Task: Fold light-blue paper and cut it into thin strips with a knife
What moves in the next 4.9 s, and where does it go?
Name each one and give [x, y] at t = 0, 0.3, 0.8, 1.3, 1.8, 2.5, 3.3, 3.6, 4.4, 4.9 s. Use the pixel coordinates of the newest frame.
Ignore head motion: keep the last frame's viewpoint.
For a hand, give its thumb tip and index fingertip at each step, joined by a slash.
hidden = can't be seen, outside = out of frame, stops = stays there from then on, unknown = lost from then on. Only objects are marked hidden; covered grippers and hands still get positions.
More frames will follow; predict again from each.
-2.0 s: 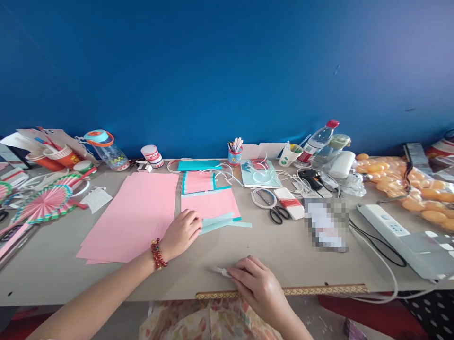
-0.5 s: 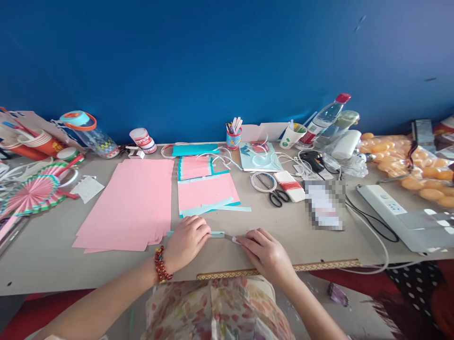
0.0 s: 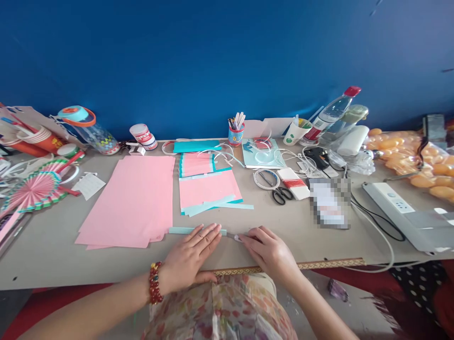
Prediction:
small white craft knife: [238, 238] [237, 238] [235, 238] [238, 239] [236, 242] [230, 242] [228, 244] [226, 243] [220, 242] [215, 241]
left hand: [218, 279]/[223, 237] [218, 286]/[222, 233] stops
right hand: [249, 242]/[238, 237] [248, 240]/[238, 238] [248, 241]/[236, 238] [247, 243]/[237, 239] [248, 246]/[237, 240] [241, 248]/[232, 242] [238, 248]/[229, 242] [235, 248]/[226, 243] [230, 248]/[221, 243] [225, 246]/[217, 243]

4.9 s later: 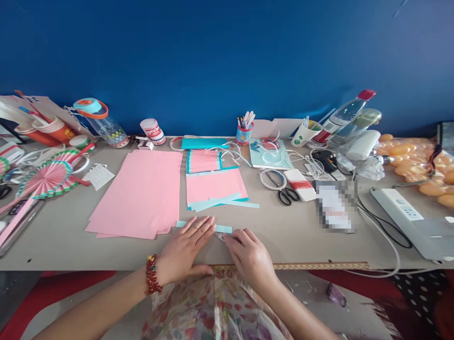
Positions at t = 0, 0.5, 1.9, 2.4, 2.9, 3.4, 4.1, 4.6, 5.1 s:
small white craft knife: [222, 236] [235, 227] [222, 228] [221, 228] [218, 228] [217, 229] [221, 226] [219, 227] [216, 228]
folded light-blue paper strip: [204, 227] [217, 220] [216, 221] [214, 221] [214, 220] [215, 221] [217, 218] stops
left hand: [215, 272]/[219, 227] [221, 257]/[222, 220] [208, 262]/[212, 221] [202, 249]/[207, 217] [198, 253]/[206, 220] [197, 250]/[204, 217] [196, 243]/[200, 213] [187, 232]/[195, 209] [185, 232]/[194, 207]
right hand: [232, 242]/[223, 239] [244, 231]/[236, 230] [231, 232]/[224, 229] [230, 232]/[222, 230] [229, 232]/[220, 228] [226, 232]/[218, 231] [230, 229]/[222, 227] [227, 230]/[220, 229] [224, 231]/[219, 230]

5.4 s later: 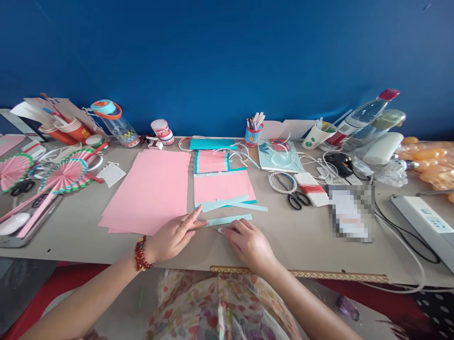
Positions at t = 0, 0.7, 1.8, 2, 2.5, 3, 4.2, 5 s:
small white craft knife: [221, 230] [233, 230] [220, 232] [220, 231] [220, 228] [218, 231] [218, 233] [240, 233]
left hand: [192, 232]/[201, 208] [198, 231]/[210, 213] [209, 216]/[213, 220] [207, 216]/[210, 221] [202, 224]/[204, 224] [201, 223]/[205, 224] [202, 224]/[210, 228] [211, 231]/[207, 224]
right hand: [229, 233]/[224, 232] [244, 234]/[234, 229] [229, 235]/[221, 233] [229, 235]/[222, 233] [231, 232]/[223, 230] [226, 233]/[218, 231] [227, 234]/[219, 234] [253, 240]/[243, 233]

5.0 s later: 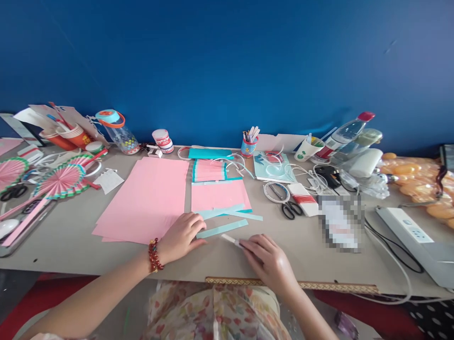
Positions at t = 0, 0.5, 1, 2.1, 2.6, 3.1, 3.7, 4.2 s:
small white craft knife: [236, 242] [257, 230] [259, 229] [256, 236] [254, 238] [255, 240] [255, 243] [250, 242]
folded light-blue paper strip: [222, 229] [226, 217] [223, 211] stops
folded light-blue paper strip: hidden [222, 221] [223, 221] [224, 228] [219, 228] stops
left hand: [207, 240]/[203, 233] [205, 220]/[205, 224] [215, 224]/[215, 222] [219, 229]/[218, 233] [232, 262]/[241, 235] [234, 280]/[244, 236] stops
right hand: [249, 249]/[239, 242] [262, 236]/[255, 229] [267, 236]/[260, 230] [268, 240]/[257, 234] [267, 243]/[256, 239] [267, 244]/[257, 240] [266, 247]/[256, 243] [262, 249]/[252, 245]

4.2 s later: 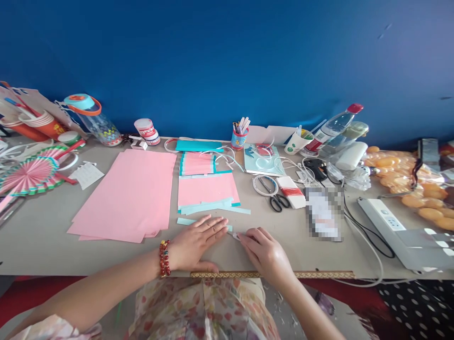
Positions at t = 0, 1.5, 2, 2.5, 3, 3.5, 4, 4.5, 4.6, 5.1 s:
small white craft knife: [237, 236] [226, 234] [223, 235] [219, 234] [218, 233] [211, 232] [210, 232] [205, 232] [206, 231] [220, 229]
left hand: [220, 275]/[230, 229] [208, 265]/[218, 221] unknown
right hand: [248, 243]/[239, 238] [236, 240]/[227, 236] [233, 240]/[225, 239] [228, 238]/[221, 236] [228, 238]/[219, 235] [219, 237]/[214, 236] [218, 236]/[212, 235] [214, 236]/[208, 236] [214, 235]/[210, 236] [230, 232]/[222, 231]

